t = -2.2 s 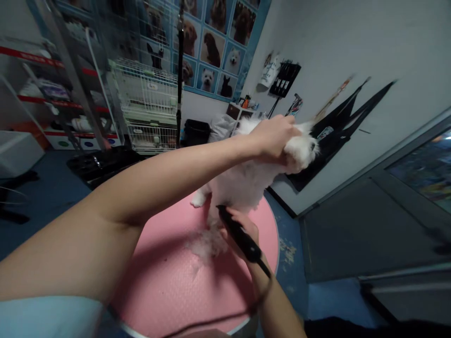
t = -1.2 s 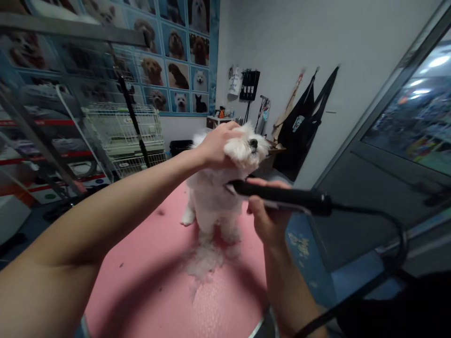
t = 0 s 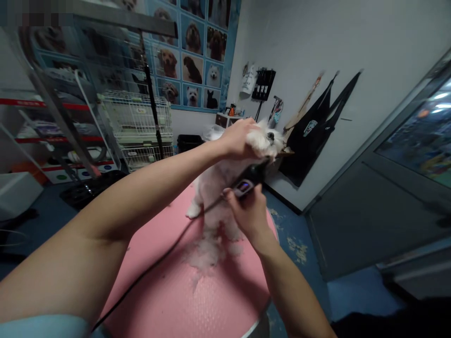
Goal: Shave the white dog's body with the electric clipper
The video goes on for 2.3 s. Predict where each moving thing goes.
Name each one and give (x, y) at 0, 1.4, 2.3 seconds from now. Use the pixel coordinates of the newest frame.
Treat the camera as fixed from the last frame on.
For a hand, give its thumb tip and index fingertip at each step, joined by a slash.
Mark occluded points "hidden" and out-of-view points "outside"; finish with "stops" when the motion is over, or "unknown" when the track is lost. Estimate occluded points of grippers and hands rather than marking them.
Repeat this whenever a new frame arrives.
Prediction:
black corded electric clipper: (247, 182) (252, 175) (255, 197)
left hand: (263, 156)/(256, 144) (259, 152)/(247, 144) (260, 155)/(248, 141)
right hand: (228, 183)/(242, 179) (233, 182)/(246, 179) (238, 193)/(240, 197)

